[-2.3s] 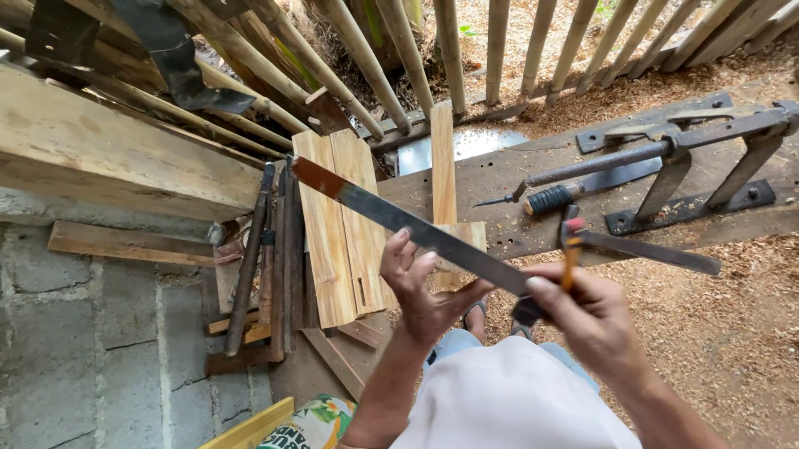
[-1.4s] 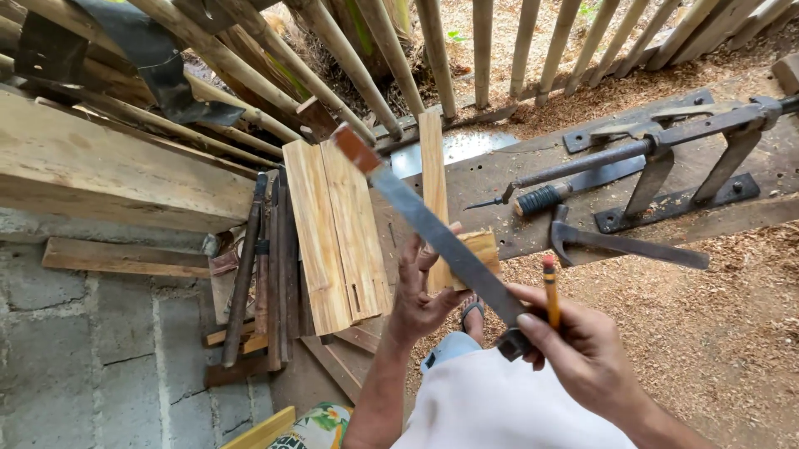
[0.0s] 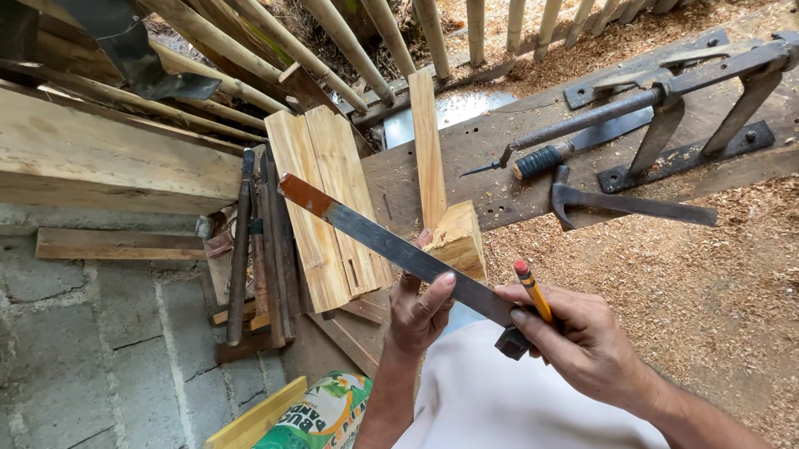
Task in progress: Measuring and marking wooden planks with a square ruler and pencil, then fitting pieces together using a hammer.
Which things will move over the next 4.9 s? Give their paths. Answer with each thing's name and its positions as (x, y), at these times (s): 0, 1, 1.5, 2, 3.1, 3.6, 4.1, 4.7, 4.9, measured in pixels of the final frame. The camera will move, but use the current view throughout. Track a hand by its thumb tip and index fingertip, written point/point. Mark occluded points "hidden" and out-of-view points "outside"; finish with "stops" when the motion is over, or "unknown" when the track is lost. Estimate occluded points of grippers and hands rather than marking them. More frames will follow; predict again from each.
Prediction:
metal try square with rusty tip: (402, 254) (401, 255) (409, 268) (416, 277) (416, 266) (404, 258) (396, 250) (395, 256) (397, 257)
yellow pencil: (534, 293) (533, 291) (555, 304) (578, 308) (583, 334) (569, 315) (537, 296) stops
wooden block with mortise slot: (456, 243) (459, 243) (476, 251) (486, 252) (491, 257) (483, 251) (464, 245) stops
left hand: (457, 283)/(453, 278) (461, 290)/(455, 280) (458, 306)/(463, 297) (453, 305)/(461, 303) (468, 311)/(463, 304) (460, 300)/(460, 292) (457, 288)/(457, 287) stops
right hand: (521, 319)/(501, 294) (522, 319)/(495, 293) (538, 333)/(513, 303) (552, 334)/(532, 308) (547, 345)/(531, 316) (538, 337)/(520, 311) (509, 317)/(496, 287) (513, 315)/(496, 296) (511, 316)/(495, 297)

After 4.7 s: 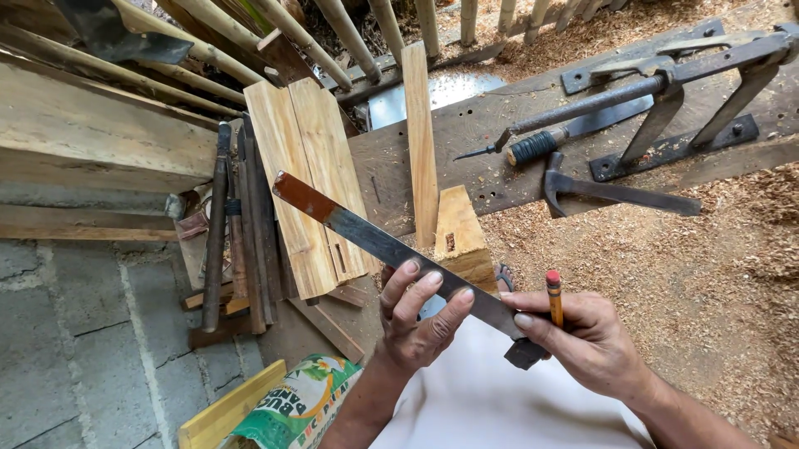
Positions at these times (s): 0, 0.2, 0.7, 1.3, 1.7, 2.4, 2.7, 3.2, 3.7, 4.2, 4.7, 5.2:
metal try square with rusty tip: (399, 258) (404, 260) (407, 271) (396, 274) (396, 272) (414, 175) (611, 138) (556, 302) (391, 201) (383, 196) (362, 169) (369, 162)
yellow pencil: (554, 299) (555, 301) (694, 287) (583, 357) (583, 364) (590, 225) (647, 229) (607, 320) (434, 267) (420, 240) (370, 193) (368, 200)
wooden block with mortise slot: (462, 241) (462, 240) (458, 242) (459, 246) (460, 244) (453, 185) (443, 174) (461, 202) stops
small metal nail: (376, 190) (376, 190) (376, 190) (376, 190) (376, 190) (376, 190) (376, 190) (376, 190) (376, 190) (359, 211) (337, 239) (361, 222)
left hand: (465, 297)/(472, 299) (464, 298)/(472, 300) (464, 297)/(471, 300) (465, 299)/(474, 302) (470, 304)/(473, 303) (459, 217)/(462, 206) (458, 212)/(436, 191) (474, 233)/(409, 177) (372, 214)/(366, 206) (376, 208)/(370, 204) (344, 242)/(346, 236) (372, 216)/(368, 196)
right hand: (525, 323)/(507, 302) (523, 324)/(506, 303) (615, 297)/(570, 283) (519, 323)/(518, 305) (524, 333)/(521, 313) (544, 263)/(525, 251) (631, 257)/(618, 249) (617, 343)/(614, 330) (435, 267)/(437, 270) (418, 251)/(421, 248) (380, 211)/(398, 190) (545, 228)/(545, 224)

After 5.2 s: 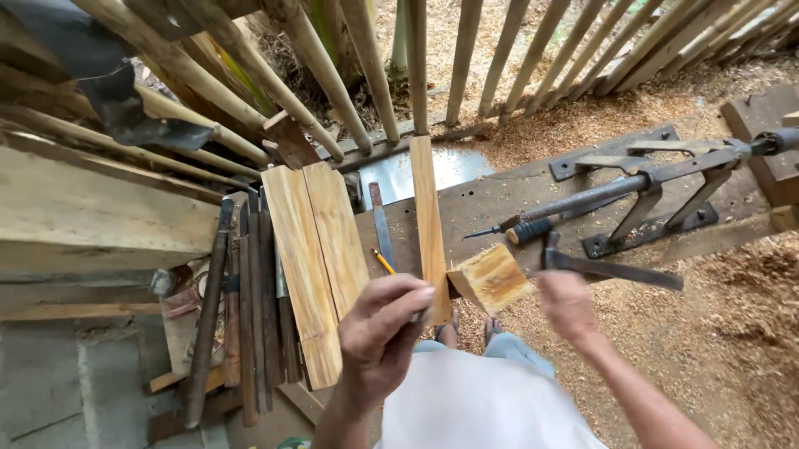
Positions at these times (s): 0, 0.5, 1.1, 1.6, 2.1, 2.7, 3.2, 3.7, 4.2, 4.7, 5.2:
wooden block with mortise slot: (488, 278) (488, 278) (488, 278) (488, 278) (488, 278) (488, 278) (488, 278) (476, 271) (476, 270) (494, 287) (539, 332)
claw hammer: (599, 268) (585, 283) (680, 305) (721, 324) outside outside (621, 276) (536, 282) (537, 278) (564, 291) (632, 349)
small metal nail: (419, 312) (492, 279) (489, 268) (490, 262) (488, 258) (494, 265) (485, 269) (477, 273) (413, 276) (357, 278) hidden
left hand: (421, 301)/(420, 283) (503, 285)/(491, 273) (502, 280)/(490, 267) (503, 274)/(490, 264) (500, 274)/(491, 261) (505, 284)/(500, 268) (504, 284)/(504, 264) (500, 282)/(487, 271) (518, 326)/(509, 305) (365, 279)/(383, 278) (469, 286)/(509, 286)
right hand: (541, 289)/(540, 285) (583, 287)/(585, 272) (644, 327)/(642, 308) (674, 347)/(666, 324) outside (647, 308)/(576, 238) (641, 291)/(576, 226) (485, 316)/(473, 241) (483, 307)/(475, 236) (500, 329)/(488, 257) (579, 395)/(578, 332)

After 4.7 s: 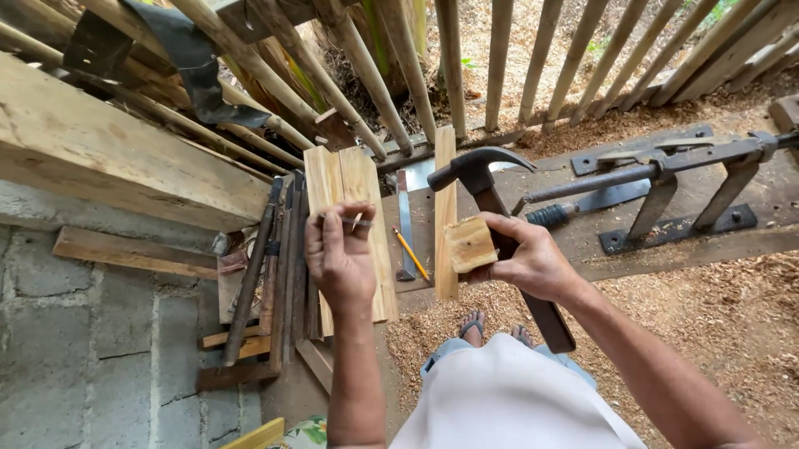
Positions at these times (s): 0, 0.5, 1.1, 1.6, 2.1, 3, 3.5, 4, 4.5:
wooden block with mortise slot: (469, 244) (523, 304) (464, 265) (495, 247) (501, 255) (502, 251) (503, 251) (495, 254) (495, 254)
claw hammer: (502, 224) (578, 299) (640, 307) (527, 230) (523, 235) (524, 234) (524, 235) (573, 236) (571, 223)
small metal nail: (353, 222) hidden hidden hidden hidden (491, 244) (494, 244) (499, 236) hidden
left hand: (359, 222)/(373, 221) (467, 265)/(509, 272) (498, 291)/(486, 259) (457, 265)/(456, 228) (502, 269)/(501, 245) (499, 252)/(499, 236) (501, 250)/(500, 235) (501, 247)/(504, 229) (489, 243)/(494, 222)
right hand: (470, 279)/(468, 221) (550, 359)/(551, 299) (599, 349)/(606, 303) (499, 275)/(503, 219) (496, 278)/(499, 229) (496, 277)/(499, 225) (494, 278)/(498, 225) (554, 263)/(576, 191) (617, 292)/(577, 237)

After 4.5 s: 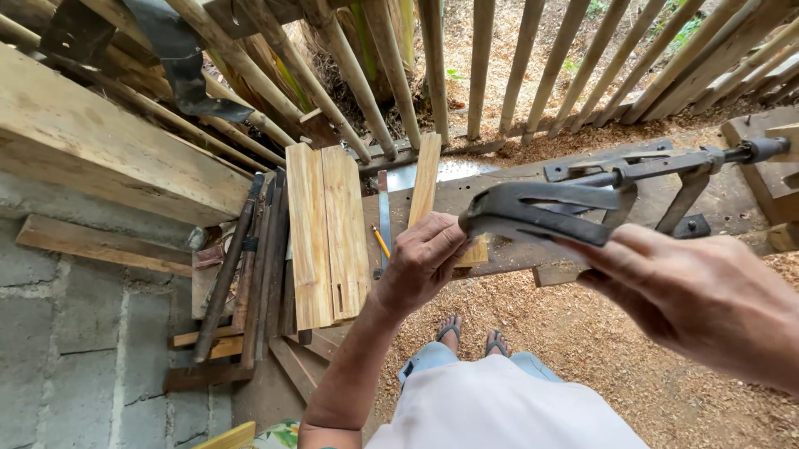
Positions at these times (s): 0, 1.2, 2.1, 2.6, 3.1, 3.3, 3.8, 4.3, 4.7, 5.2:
wooden block with mortise slot: (473, 251) (490, 266) (478, 272) (502, 310) (470, 290) (461, 278) (441, 268) (429, 225) (442, 232) (442, 232)
claw hammer: (556, 224) (516, 238) (513, 256) (549, 305) (624, 365) (632, 377) (620, 385) (623, 385) (567, 338) (405, 257)
left hand: (476, 241)/(482, 219) (499, 256)/(496, 233) (414, 246)/(426, 240) (454, 273)/(498, 284) (443, 280)/(467, 265) (436, 276)/(453, 250) (456, 259)/(436, 253) (443, 247)/(408, 234) (387, 267)/(387, 263) (393, 273)/(382, 259)
right hand: (595, 292)/(560, 239) (489, 291)/(501, 213) (491, 296)/(490, 243) (538, 357)/(528, 303) (600, 383)/(613, 322) (604, 387)/(626, 336) (596, 389)/(607, 347) (601, 401)/(609, 362) (549, 351)/(550, 310) (380, 253)/(391, 249)

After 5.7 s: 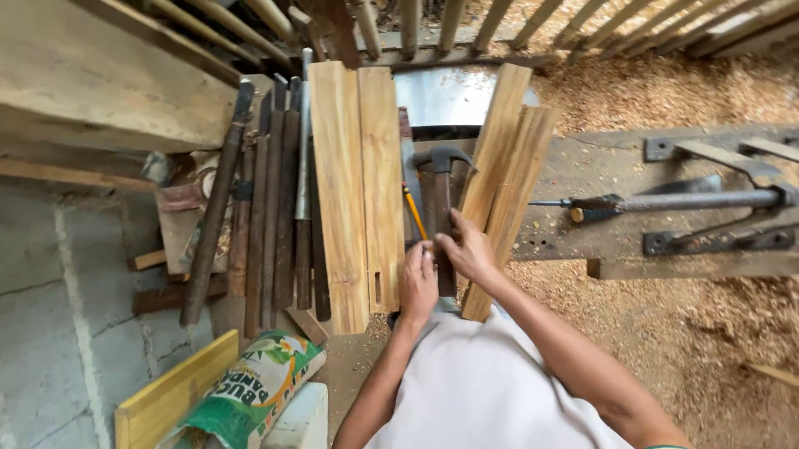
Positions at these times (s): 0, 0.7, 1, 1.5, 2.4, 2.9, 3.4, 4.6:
wooden block with mortise slot: (511, 210) (515, 210) (539, 274) (635, 360) (673, 364) (744, 406) (657, 344) (374, 199)
plain narrow wooden plank: (492, 150) (492, 150) (483, 147) (509, 201) (501, 220) stops
left hand: (428, 254)/(431, 246) (450, 209)/(443, 184) (487, 221)/(479, 196) (535, 239)/(507, 205) (477, 227)/(456, 219) (744, 403)/(762, 368) (676, 392)/(656, 367) (346, 256)/(326, 249)
right hand: (443, 235)/(455, 211) (501, 262)/(535, 220) (563, 345)/(574, 291) (646, 416)/(666, 375) (691, 432)/(717, 393) (718, 427)/(739, 381) (706, 390)/(692, 339) (370, 288)/(394, 240)

